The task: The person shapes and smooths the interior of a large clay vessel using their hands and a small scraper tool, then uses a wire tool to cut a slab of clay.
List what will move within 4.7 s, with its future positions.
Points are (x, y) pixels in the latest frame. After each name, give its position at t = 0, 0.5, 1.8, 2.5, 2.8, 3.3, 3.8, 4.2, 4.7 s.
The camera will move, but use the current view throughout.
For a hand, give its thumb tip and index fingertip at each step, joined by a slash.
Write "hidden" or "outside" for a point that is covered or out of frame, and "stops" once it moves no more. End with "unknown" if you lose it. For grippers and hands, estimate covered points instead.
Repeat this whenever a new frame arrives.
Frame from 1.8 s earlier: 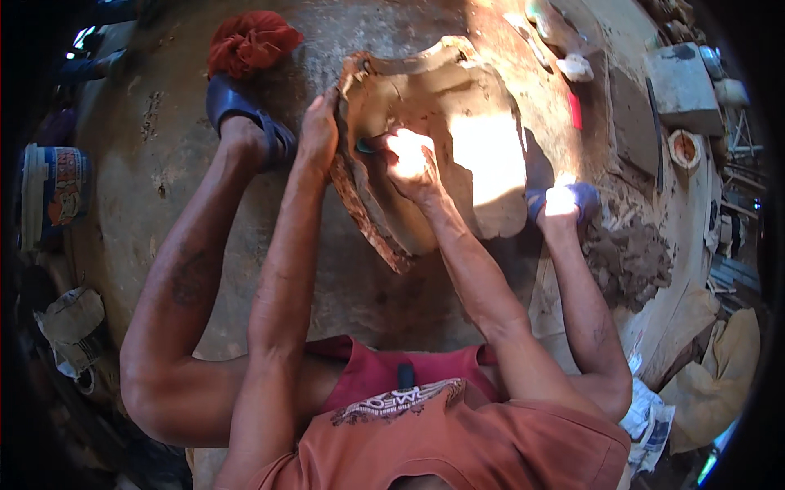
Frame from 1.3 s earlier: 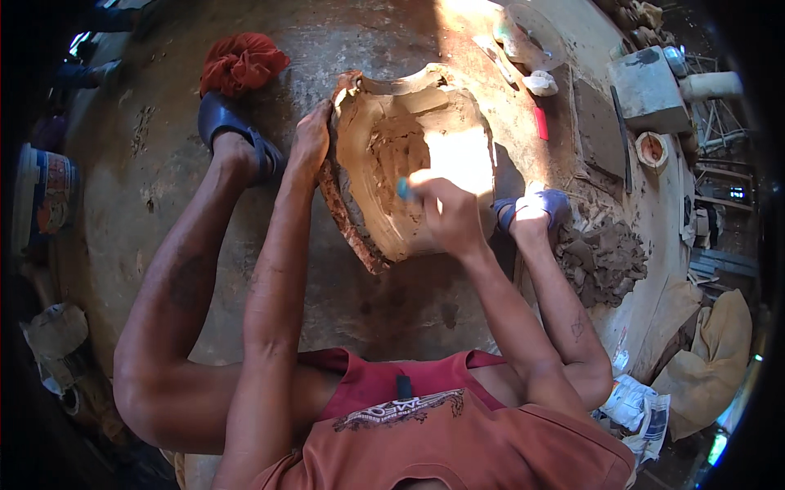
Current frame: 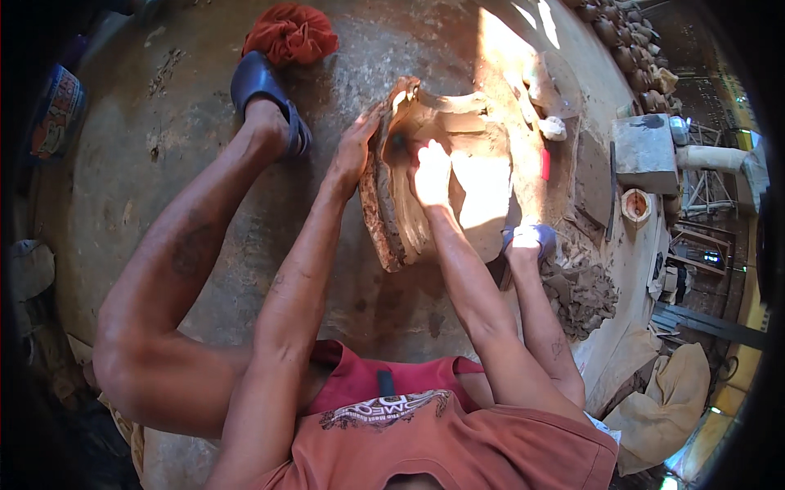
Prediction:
clay-lined mold half: (439, 174) (435, 172) (461, 181) (459, 181) (457, 183) (462, 184) (452, 183) (461, 183) (442, 184)
blue plastic scraper: (400, 142) (423, 226) (474, 133) (456, 250) (470, 143) (447, 266) (438, 156) (443, 257) (435, 232)
left hand: (372, 113)/(381, 105) (367, 110)/(372, 103) (436, 110)/(436, 110) (437, 123)/(433, 121) (445, 110)/(441, 107) (441, 116)/(436, 116) (419, 116)/(419, 110) (417, 115)/(411, 105) (377, 117)/(380, 110)
right hand: (415, 153)/(409, 140) (447, 220)/(433, 214) (483, 143)/(483, 136) (481, 246)/(473, 240) (487, 153)/(488, 151) (475, 266)/(464, 259) (462, 165)/(461, 159) (462, 259)/(453, 254) (442, 248)/(442, 245)

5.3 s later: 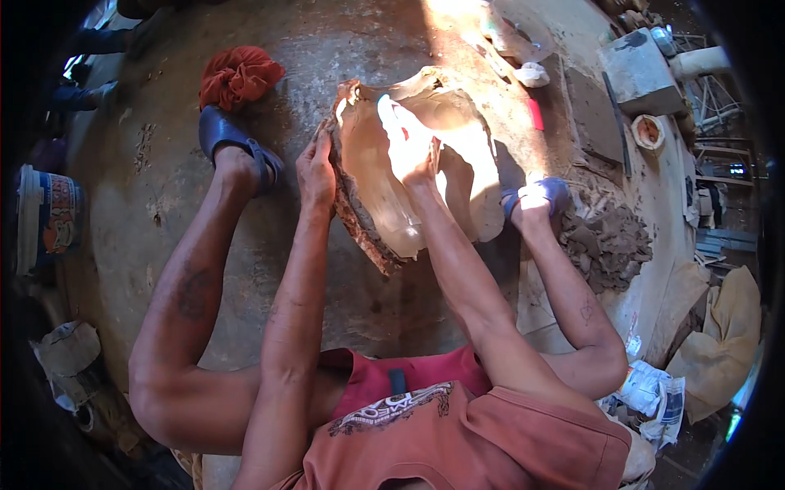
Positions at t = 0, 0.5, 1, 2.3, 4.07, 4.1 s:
clay-lined mold half: (415, 169) (414, 172) (409, 169) (397, 171) (421, 173) (421, 173)
blue plastic scraper: (386, 108) (353, 176) (405, 162) (373, 82) (657, 255) (659, 265)
left hand: (328, 129)/(342, 126) (320, 127)/(329, 119) (317, 123)/(327, 114) (359, 118)/(350, 89) (620, 207)/(599, 171) (618, 206)/(593, 169)
right hand: (397, 125)/(396, 119) (367, 179)/(363, 177) (424, 178)/(411, 167) (381, 83)/(380, 76) (646, 256)/(648, 252) (650, 270)/(653, 267)

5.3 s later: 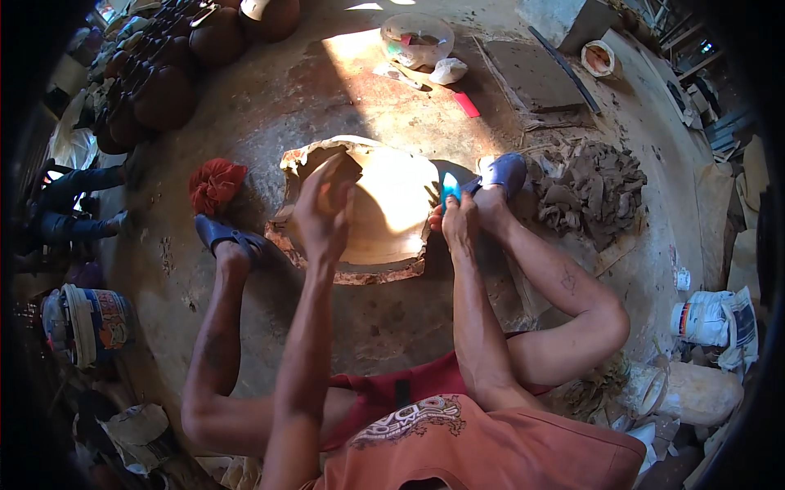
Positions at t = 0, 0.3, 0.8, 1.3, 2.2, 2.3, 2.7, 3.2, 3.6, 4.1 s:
clay-lined mold half: (358, 211) (358, 211) (358, 211) (358, 211) (358, 211) (358, 211) (349, 214) (341, 213) (347, 207) (347, 207)
blue plastic scraper: (450, 190) (429, 206) hidden hidden (435, 170) (436, 148) (390, 143) (463, 194) (332, 227) (359, 228)
trimmed clay strip: hidden (424, 168) (413, 118) (260, 119) (436, 144) hidden hidden hidden hidden hidden
left hand: (347, 188)/(334, 163) (419, 171)/(432, 163) (412, 128)/(418, 119) (236, 93)/(249, 86) (449, 153)/(436, 141) (352, 199)/(353, 205) (308, 264)/(310, 262) (269, 183)/(297, 182) (285, 263)/(293, 255) (357, 263)/(350, 259)
right hand: (450, 194)/(446, 196) (429, 196)/(426, 201) (364, 169)/(365, 167) (300, 176)/(297, 178) (453, 172)/(449, 177) (441, 152)/(443, 160) (393, 154)/(390, 155) (439, 201)/(436, 205) (310, 252)/(317, 246) (334, 256)/(335, 247)

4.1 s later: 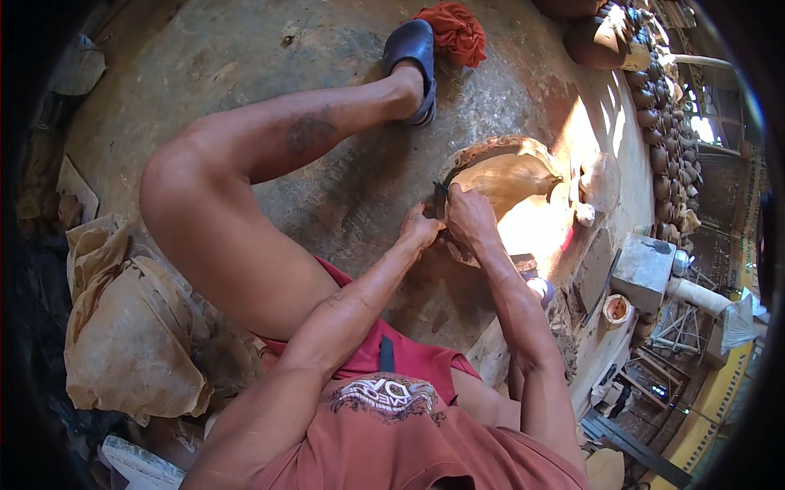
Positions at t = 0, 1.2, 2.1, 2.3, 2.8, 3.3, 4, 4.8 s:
clay-lined mold half: (505, 203) (505, 203) (505, 203) (505, 203) (500, 207) (538, 111) (560, 44) (560, 44)
blue plastic scraper: (440, 189) (537, 246) (537, 246) (537, 246) (537, 246) (537, 246) (537, 246) hidden
trimmed clay strip: (435, 208) (592, 231) hidden hidden hidden hidden hidden hidden
left hand: (447, 223)/(436, 208) (576, 226)/(597, 210) (621, 124)/(629, 111) (608, 144)/(611, 131) (475, 153)/(465, 151) (484, 75)/(480, 87) (349, 167)/(315, 173) (700, 65)/(675, 50)
right hand: (455, 203)/(460, 199) (635, 256)/(631, 229) (596, 346)/(602, 341) (581, 301)/(581, 301) (496, 270)/(485, 277) (561, 141)/(553, 147) (514, 318)/(510, 323) (686, 266)/(684, 264)

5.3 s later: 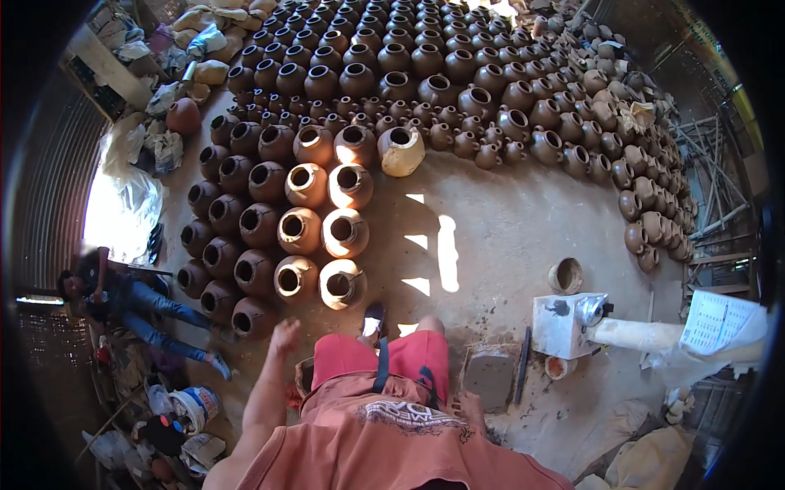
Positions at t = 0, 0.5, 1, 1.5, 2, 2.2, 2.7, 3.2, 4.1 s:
orange-stained plaster mold half: (404, 157) (404, 157) (404, 157) (404, 157) (421, 184) (419, 184) (423, 179) (434, 177) (426, 159)
round wet clay pot: (396, 141) (396, 141) (396, 141) (396, 141) (408, 143) (407, 142) (408, 141) (404, 156) (410, 153)
left hand: (297, 323)/(299, 320) (351, 246)/(348, 244) (378, 194)/(374, 202) (415, 119)/(410, 116) (418, 138)/(417, 136) (417, 137)/(416, 137) (418, 138)/(416, 137) (416, 127)/(411, 126) (386, 165)/(386, 163)
right hand: (457, 394)/(454, 396) (509, 295)/(507, 298) (523, 182)/(522, 188) (437, 149)/(437, 157) (414, 159)/(411, 163) (412, 157)/(410, 162) (414, 155)/(413, 162) (417, 156)/(415, 161) (419, 140)/(415, 143)

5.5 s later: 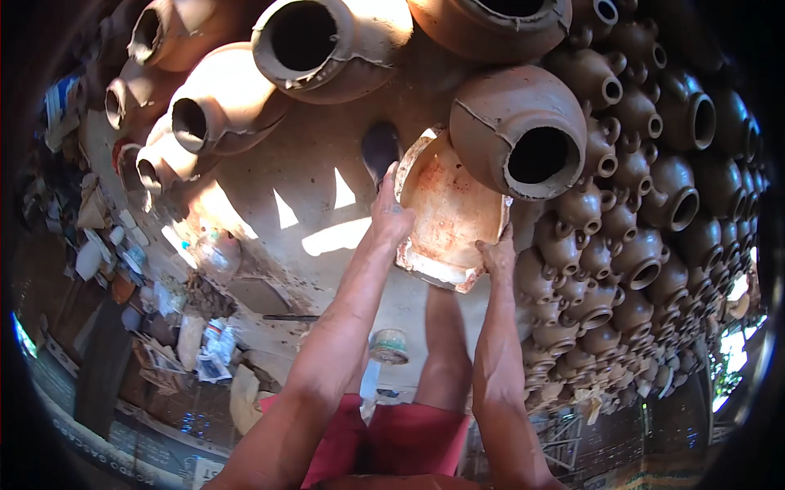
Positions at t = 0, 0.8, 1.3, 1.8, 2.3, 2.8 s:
orange-stained plaster mold half: (451, 211) (256, 406) (167, 378) (105, 326) (130, 286) (159, 264)
left hand: (402, 213)/(395, 163) (328, 363)/(297, 333) (237, 374)/(226, 354) (143, 325)/(146, 317) (159, 272)/(168, 274) (183, 260)/(187, 262)
right hand: (479, 243)/(509, 222) (410, 345)/(433, 320) (211, 337)/(203, 321) (99, 275)/(94, 259) (128, 241)/(124, 229) (164, 218)/(161, 199)

